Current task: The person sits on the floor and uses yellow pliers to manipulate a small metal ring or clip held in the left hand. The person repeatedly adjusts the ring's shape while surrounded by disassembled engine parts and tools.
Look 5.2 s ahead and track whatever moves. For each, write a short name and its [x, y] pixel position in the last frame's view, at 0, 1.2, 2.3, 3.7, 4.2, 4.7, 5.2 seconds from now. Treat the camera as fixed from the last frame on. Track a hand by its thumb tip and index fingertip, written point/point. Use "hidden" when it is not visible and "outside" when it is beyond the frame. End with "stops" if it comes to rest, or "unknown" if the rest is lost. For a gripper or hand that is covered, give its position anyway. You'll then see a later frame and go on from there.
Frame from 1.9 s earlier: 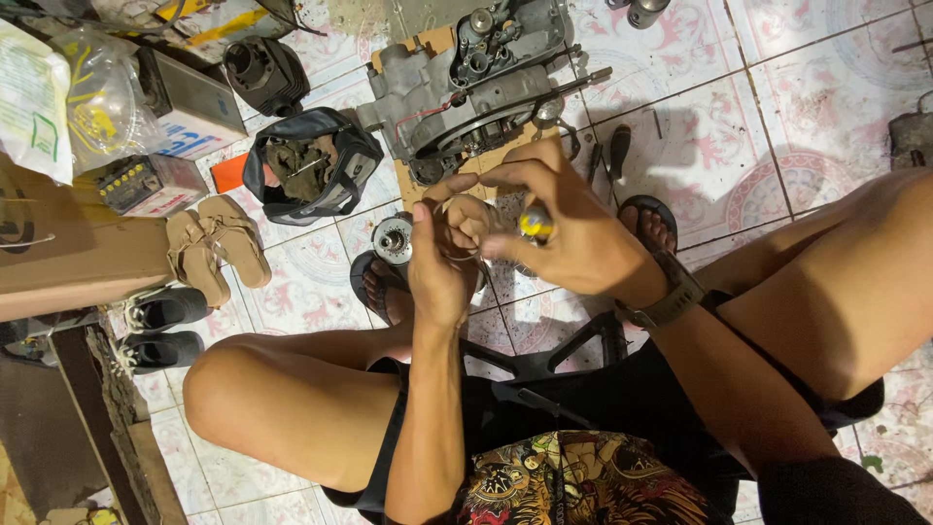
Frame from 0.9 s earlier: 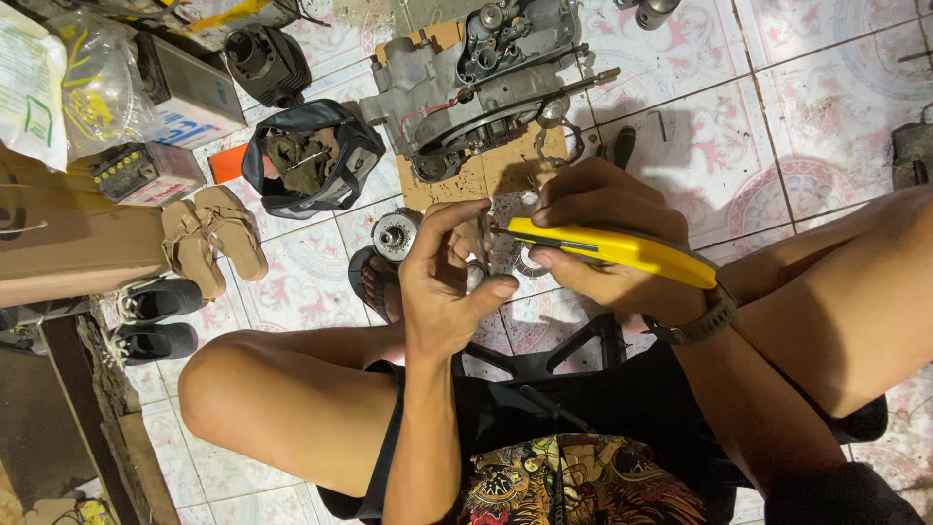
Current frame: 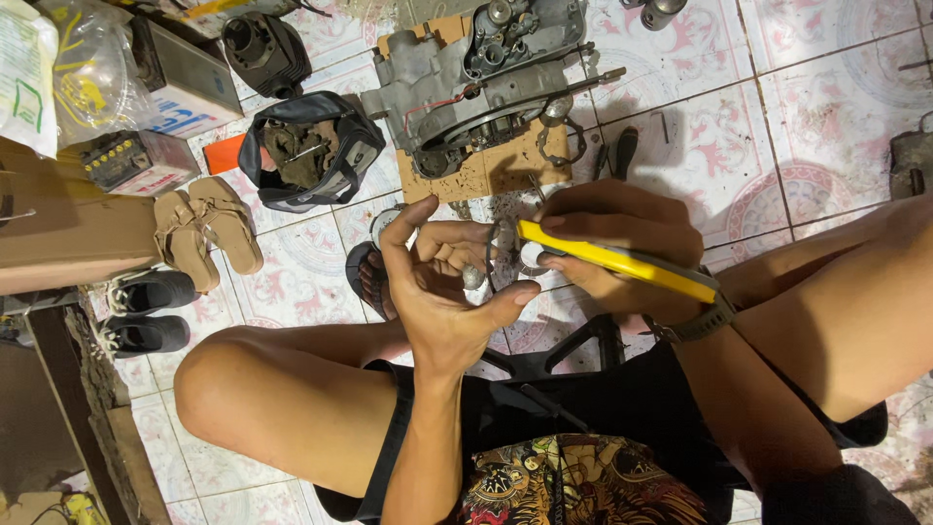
yellow utility knife: [615, 260] [624, 264] [626, 290] [640, 312] [640, 317] [640, 329] [632, 331]
thin metal ring: [501, 261] [511, 271] [511, 285] [517, 313] [516, 316] stops
left hand: [529, 291]/[431, 207] [541, 312]/[431, 212] [544, 320]/[500, 240] [549, 369]/[510, 263] [545, 373]/[508, 264] [533, 380]/[499, 266] [532, 382]/[447, 263]
right hand: [542, 268]/[553, 227] [549, 272]/[557, 238] [547, 281]/[548, 262] [567, 301]/[544, 280] [565, 305]/[547, 284] [574, 310]/[545, 296] [561, 325]/[543, 298]

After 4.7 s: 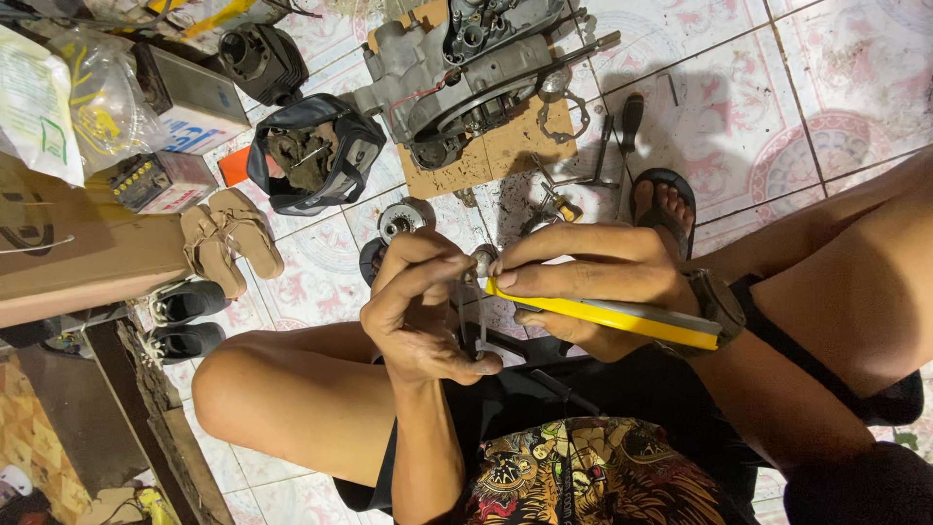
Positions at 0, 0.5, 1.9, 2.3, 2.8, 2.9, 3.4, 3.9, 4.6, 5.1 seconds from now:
yellow utility knife: [602, 315] [590, 318] [614, 330] [611, 334] [611, 337] [611, 340] [612, 342] [617, 337] [613, 339] [579, 341]
left hand: [496, 374]/[460, 260] [501, 375]/[405, 262] [505, 374]/[404, 257] [505, 377]/[402, 261] [506, 383]/[400, 264] [506, 383]/[399, 267] [507, 385]/[401, 268] [506, 382]/[399, 266] [502, 384]/[394, 271] [505, 390]/[386, 281]
right hand: [534, 300]/[504, 287] [520, 316]/[501, 290] [506, 312]/[499, 293] [513, 315]/[502, 298] [512, 319]/[504, 305] [512, 319]/[503, 308] [512, 320]/[494, 308] [514, 320]/[504, 311] [509, 328]/[498, 311] [506, 332]/[478, 314]

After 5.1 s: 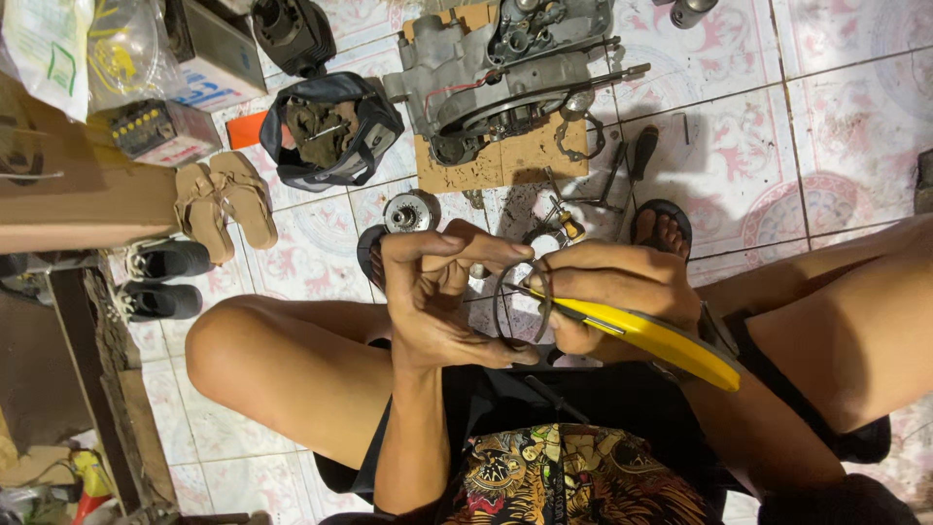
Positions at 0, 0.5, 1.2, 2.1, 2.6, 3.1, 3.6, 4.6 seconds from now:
yellow utility knife: [630, 328] [626, 329] [642, 305] [639, 300] [645, 314] stops
thin metal ring: [522, 303] [516, 301] [528, 275] [532, 266] [534, 277] [531, 281] stops
left hand: [540, 370]/[447, 246] [528, 368]/[446, 237] [534, 336]/[472, 213] [542, 329]/[457, 212] [540, 340]/[461, 225] [542, 346]/[457, 224] [540, 348]/[454, 225] [535, 349]/[452, 231]
right hand: [553, 314]/[536, 290] [543, 310]/[536, 284] [549, 280]/[566, 247] [537, 271]/[557, 239] [551, 277]/[569, 244] [550, 296]/[565, 265] [548, 301]/[560, 272] [553, 294]/[575, 272]

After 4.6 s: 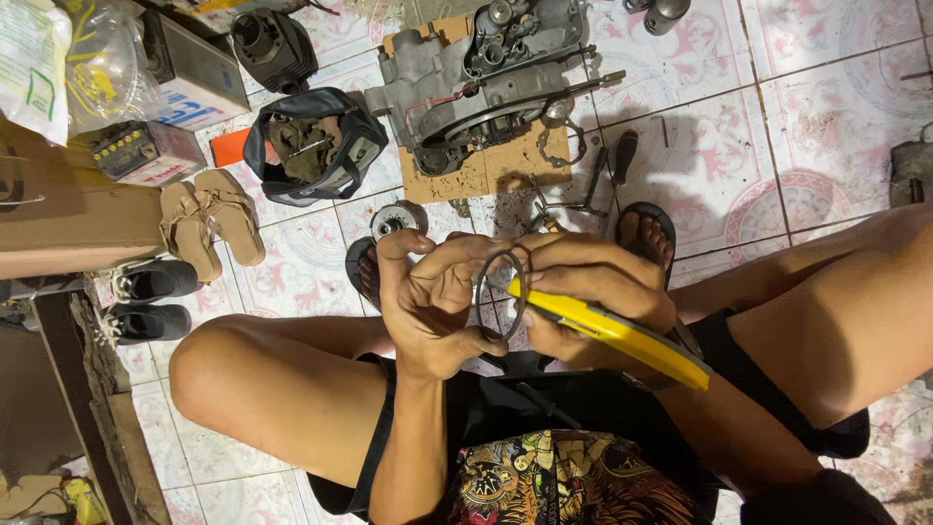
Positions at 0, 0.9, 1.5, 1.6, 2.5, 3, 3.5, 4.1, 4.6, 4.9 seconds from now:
yellow utility knife: [609, 328] [624, 327] [628, 324] [625, 328] [620, 325] [621, 325] [622, 322] stops
thin metal ring: [500, 296] [488, 290] [483, 283] [480, 280] [478, 276] [477, 278] [481, 276] [490, 271] [498, 276] [487, 285]
left hand: [509, 359]/[424, 246] [483, 349]/[435, 232] [482, 332]/[441, 227] [478, 326]/[438, 226] [476, 327]/[437, 228] [474, 328]/[436, 230] [478, 327]/[437, 230] [485, 334]/[440, 234] [511, 343]/[431, 246] [493, 351]/[429, 251]
right hand: [524, 305]/[541, 284] [527, 297]/[547, 276] [542, 284]/[554, 272] [540, 288]/[552, 276] [540, 285]/[554, 270] [537, 284]/[551, 268] [536, 285]/[550, 270] [542, 276]/[555, 266] [540, 283]/[553, 268] [537, 287]/[550, 273]

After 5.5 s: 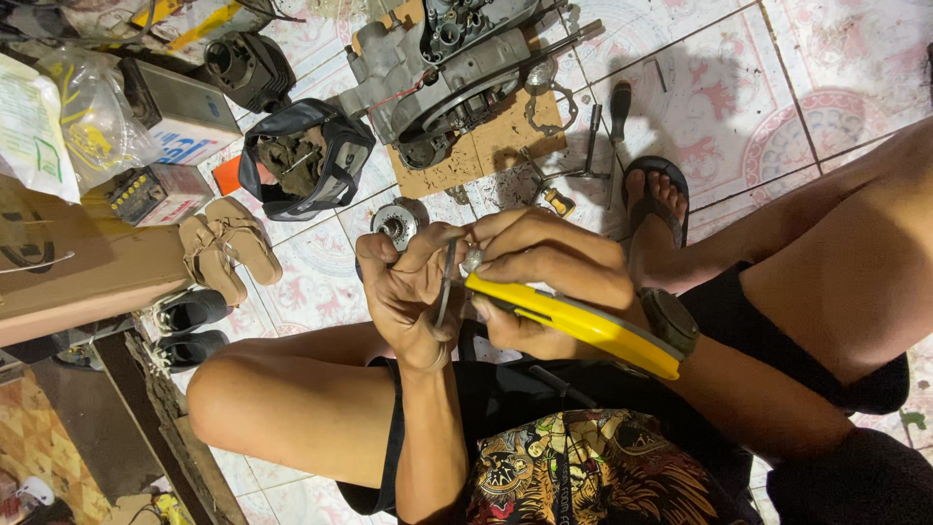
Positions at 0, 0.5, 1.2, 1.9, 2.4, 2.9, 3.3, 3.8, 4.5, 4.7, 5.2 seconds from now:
yellow utility knife: [573, 319] [577, 320] [574, 319] [573, 303] [574, 306] [561, 329] [557, 346] [569, 343] [571, 337] [569, 341] [597, 320]
thin metal ring: [445, 286] [448, 289] [458, 299] [463, 288] [464, 304] [453, 313] [459, 318] [458, 323] [458, 324] [458, 325] [463, 308]
left hand: [443, 334]/[389, 257] [450, 336]/[387, 262] [464, 345]/[388, 274] [461, 326]/[404, 272] [453, 347]/[397, 291] [437, 353]/[387, 295] [450, 359]/[392, 297] [449, 360]/[390, 303] [444, 363]/[391, 304] [439, 368]/[392, 305] [460, 357]/[392, 300]
right hand: [471, 299]/[483, 282] [472, 303]/[487, 283] [469, 315]/[481, 294] [489, 298]/[494, 278] [493, 304]/[496, 279] [480, 323]/[485, 296] [475, 335]/[484, 305] [483, 335]/[496, 303] [481, 327]/[494, 296] [483, 333]/[489, 312] [501, 316]/[505, 285]

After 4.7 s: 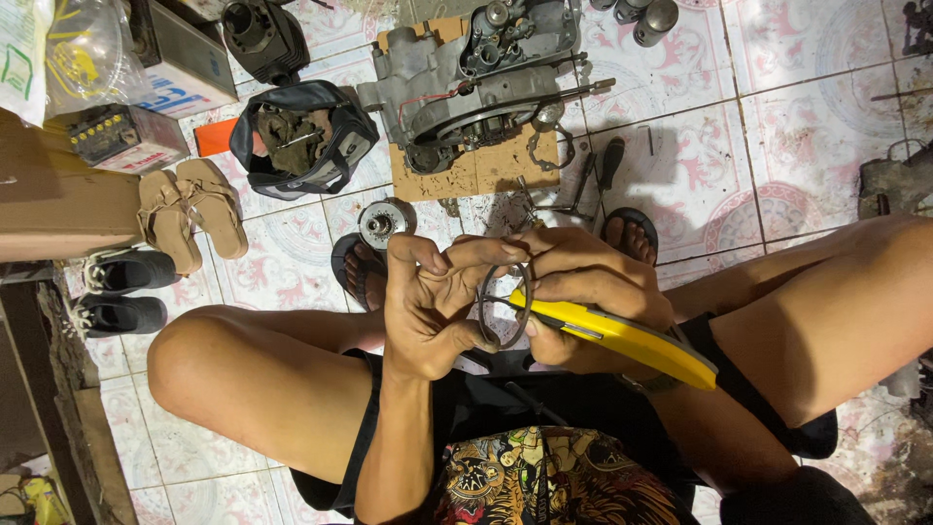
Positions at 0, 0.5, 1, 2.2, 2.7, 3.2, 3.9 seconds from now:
yellow utility knife: [612, 331] [641, 315] [633, 316] [622, 340] [631, 337] [633, 345] [641, 343]
left hand: [483, 341]/[439, 277] [501, 335]/[445, 270] [509, 339]/[459, 263] [502, 329]/[433, 250] [500, 328]/[428, 256] [502, 328]/[429, 268] [495, 333]/[428, 260]
right hand: [532, 313]/[536, 296] [550, 301]/[558, 273] [546, 280]/[557, 252] [525, 308]/[537, 285] [537, 305]/[548, 291] [528, 325]/[543, 306] [549, 307]/[558, 293]

